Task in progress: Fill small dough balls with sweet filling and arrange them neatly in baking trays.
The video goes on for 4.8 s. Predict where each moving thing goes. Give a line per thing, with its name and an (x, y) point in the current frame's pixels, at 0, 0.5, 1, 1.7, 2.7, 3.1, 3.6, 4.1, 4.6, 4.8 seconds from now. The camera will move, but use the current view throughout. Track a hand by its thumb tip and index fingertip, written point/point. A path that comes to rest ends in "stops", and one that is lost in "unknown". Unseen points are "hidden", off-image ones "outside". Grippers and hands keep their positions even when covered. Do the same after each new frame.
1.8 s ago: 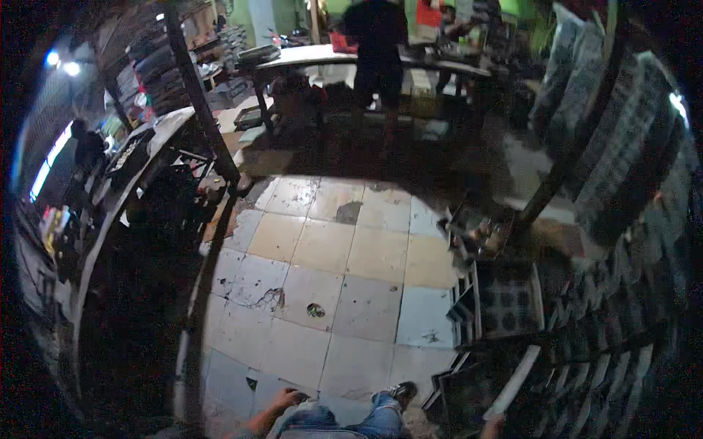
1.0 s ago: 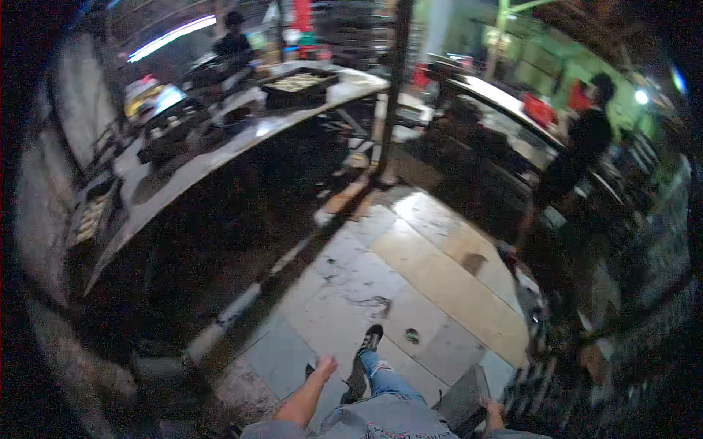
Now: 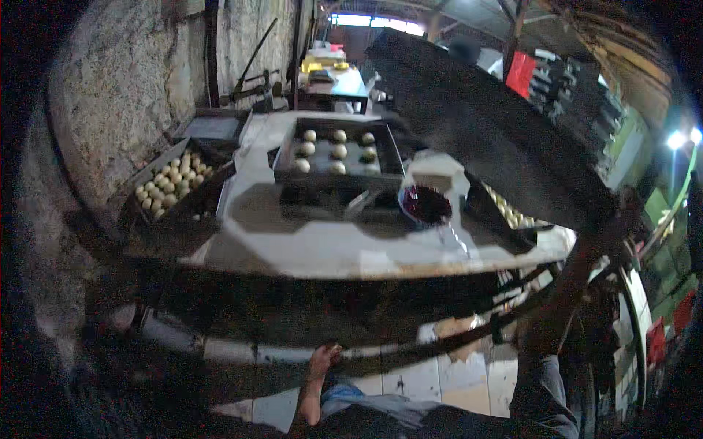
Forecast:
dark metal baking tray with round marks: (483, 130) (345, 111) (336, 148) (341, 150) stops
metal spoon: (455, 236) (455, 236) (455, 236) (455, 236) (455, 236) (455, 236) (455, 236) (443, 214) (431, 213) (435, 218)
pale dough ball: hidden hidden hidden (504, 224) (475, 236) (486, 250) (471, 277) (418, 261) (400, 252) (402, 240)
left hand: (335, 346)/(338, 344) (321, 293)/(329, 293) (384, 278)/(389, 279) (486, 244)/(488, 250) (478, 238)/(474, 231) (486, 246)/(488, 249) (468, 277)/(474, 277) (414, 254)/(418, 260) (400, 248)/(400, 251) (399, 238)/(400, 238)
right hand: (602, 184)/(604, 177) (362, 90)/(365, 87) (330, 187)/(328, 169) (507, 223)/(506, 221) (490, 228)/(486, 228) (506, 238)/(497, 239) (480, 249)/(466, 251) (459, 225)/(456, 223) (439, 218)/(441, 219) (452, 218)/(456, 220)

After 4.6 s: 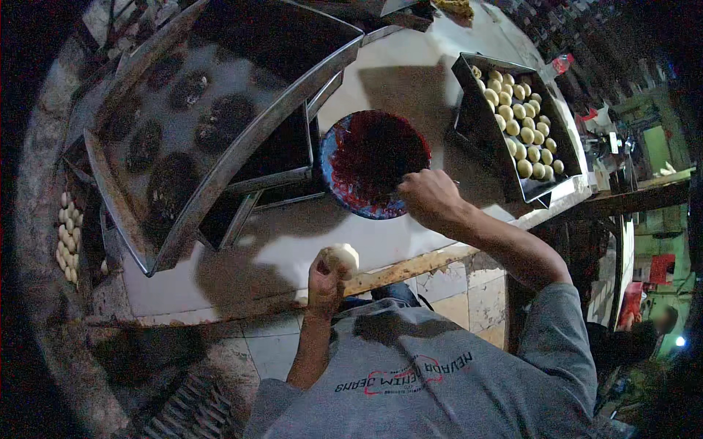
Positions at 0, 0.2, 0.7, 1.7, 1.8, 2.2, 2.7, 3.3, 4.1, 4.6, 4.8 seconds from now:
metal spoon: (391, 194) (399, 201) (409, 213) (441, 196) stops
pale dough ball: (342, 260) (341, 244) (375, 221) (399, 245) (410, 259) (437, 292) (424, 317) (339, 324) (330, 298) (306, 268) (315, 256)
left hand: (340, 259)/(343, 251) (335, 247)/(339, 235) (345, 214)/(369, 209) (397, 250)/(399, 235) (405, 264)/(413, 247) (439, 302)/(437, 284) (414, 322)/(428, 309) (334, 324)/(334, 312) (323, 300)/(324, 285) (295, 285)/(286, 266) (251, 283)/(259, 282)
right hand: (407, 200)/(410, 200) (431, 199)/(438, 200) (429, 221)/(423, 212) (413, 272)/(418, 252) (421, 279)/(426, 260) (450, 302)/(455, 294) (434, 315)/(436, 306) (345, 330)/(345, 319) (343, 309)/(341, 303) (309, 256)/(303, 250) (308, 253)/(313, 237)

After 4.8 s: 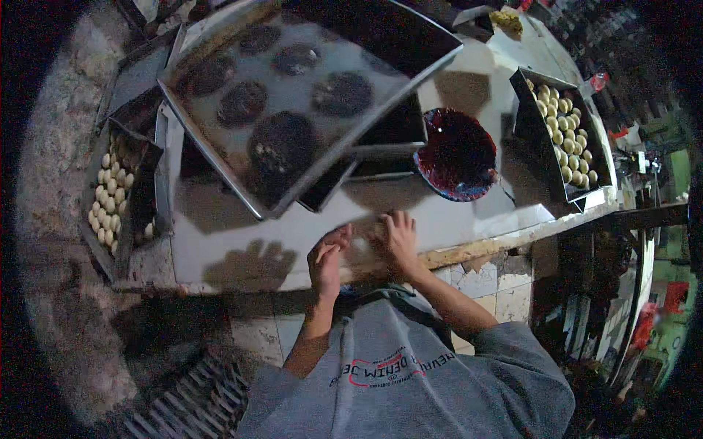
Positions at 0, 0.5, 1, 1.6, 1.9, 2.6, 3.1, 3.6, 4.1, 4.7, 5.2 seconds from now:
metal spoon: (504, 189) (504, 189) (504, 189) (504, 189) (504, 189) (504, 189) (504, 189) (508, 142) (483, 127) (502, 173) (489, 213)
pale dough ball: (384, 233) (394, 242) (359, 89) (349, 78) stops
pale dough ball: hidden hidden hidden (567, 173) (559, 170) (518, 236) (505, 270) (461, 242) (463, 237) (467, 236) (459, 248)
left hand: (331, 248)/(339, 248) (341, 241)/(346, 241) (350, 250)/(364, 244) (452, 227)/(457, 226) (492, 242)/(496, 240) (518, 238)/(513, 221) (504, 271)/(503, 268) (453, 235)/(454, 234) (445, 231)/(453, 232) (447, 224)/(457, 229) (442, 235)/(451, 242)
right hand: (379, 230)/(387, 214) (387, 252)/(390, 236) (352, 95)/(358, 71) (565, 163)/(571, 154) (558, 174)/(560, 170) (550, 227)/(543, 211) (508, 216)/(499, 210) (515, 163)/(512, 155) (495, 141)/(491, 135) (504, 195)/(505, 187) (486, 236)/(489, 230)

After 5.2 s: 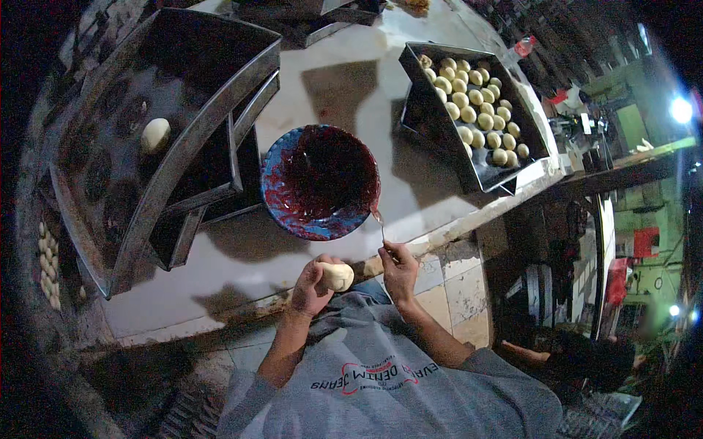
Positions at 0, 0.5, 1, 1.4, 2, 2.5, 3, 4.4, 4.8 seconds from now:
metal spoon: (380, 225) (387, 176) (362, 193) (364, 228) (357, 217) (382, 217) (375, 172) (342, 225) (393, 202)
pale dough ball: (337, 277) (335, 283) (326, 284) (332, 284) (379, 294) (400, 304) (370, 314) (317, 226) (328, 230)
left hand: (311, 268)/(330, 270) (312, 267)/(329, 277) (308, 273)/(321, 277) (309, 264)/(322, 275) (363, 278)/(371, 280) (389, 290)/(392, 297) (337, 314)/(371, 299) (292, 221)/(318, 217) (304, 226)/(323, 221)
right hand: (385, 249)/(388, 242) (415, 190)/(407, 180) (394, 202)/(384, 195) (389, 242)/(381, 234) (369, 235)/(364, 227) (387, 234)/(380, 224) (379, 191)/(373, 183) (380, 228)/(367, 224) (409, 216)/(406, 210)

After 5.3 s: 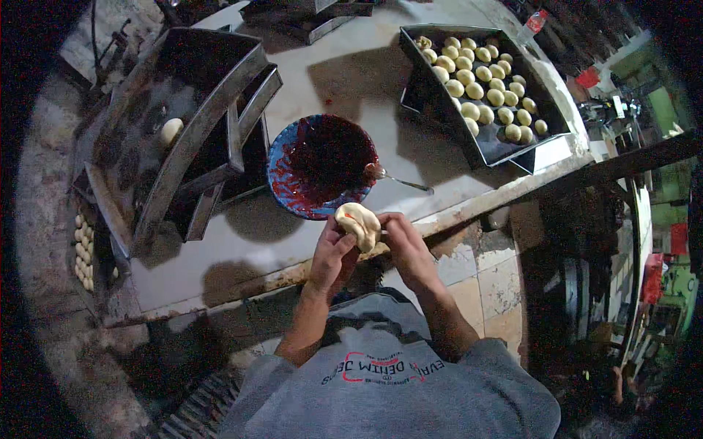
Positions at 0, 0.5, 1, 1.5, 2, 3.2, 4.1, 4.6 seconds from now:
pale dough ball: (358, 225) (384, 259) (319, 246) (262, 248) (288, 222) (138, 201) (136, 193) (136, 193)
pale dough ball: hidden hidden hidden hidden hidden hidden (523, 122) (420, 209)
left hand: (354, 236)/(355, 214) (379, 272)/(382, 245) (317, 253)/(316, 236) (254, 273)/(245, 249) (217, 287)/(218, 268) (256, 263)/(269, 253) (420, 229)/(421, 233) (422, 221)/(417, 197)
right hand: (385, 230)/(375, 221) (392, 259)/(396, 240) (335, 265)/(331, 251) (275, 248)/(274, 240) (275, 226)/(281, 202) (145, 193)/(138, 171) (514, 120)/(516, 116) (439, 194)/(424, 177)

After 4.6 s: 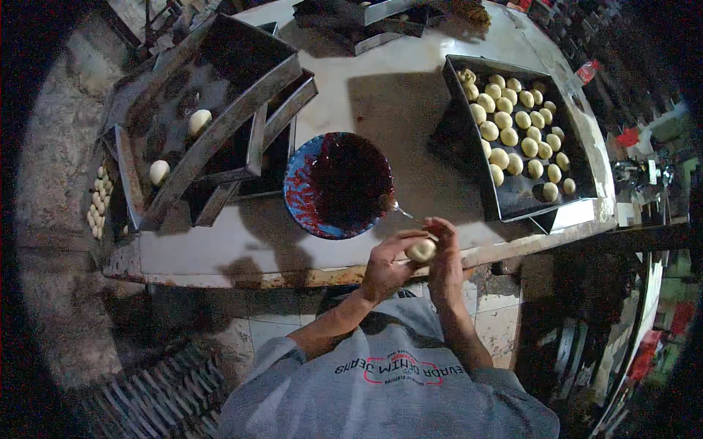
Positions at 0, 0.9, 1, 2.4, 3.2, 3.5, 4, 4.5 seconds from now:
metal spoon: (400, 211) (424, 199) (410, 182) (363, 153) (376, 218) (423, 201) (416, 212) (416, 212)
pale dough ball: (421, 251) (366, 251) (375, 258) (344, 230) (329, 217) (331, 219) (382, 267) (397, 322)
left hand: (421, 262)/(422, 238) (368, 265)/(369, 249) (375, 266)/(373, 253) (347, 228)/(347, 222) (306, 206)/(328, 206) (320, 234)/(330, 211) (380, 275)/(379, 255) (393, 332)/(399, 311)
right hand: (441, 243)/(433, 221) (425, 224)/(425, 211) (403, 212)/(402, 200) (364, 182)/(368, 175) (402, 218)/(394, 216) (438, 212)/(437, 210) (396, 283)/(394, 269) (404, 327)/(412, 315)

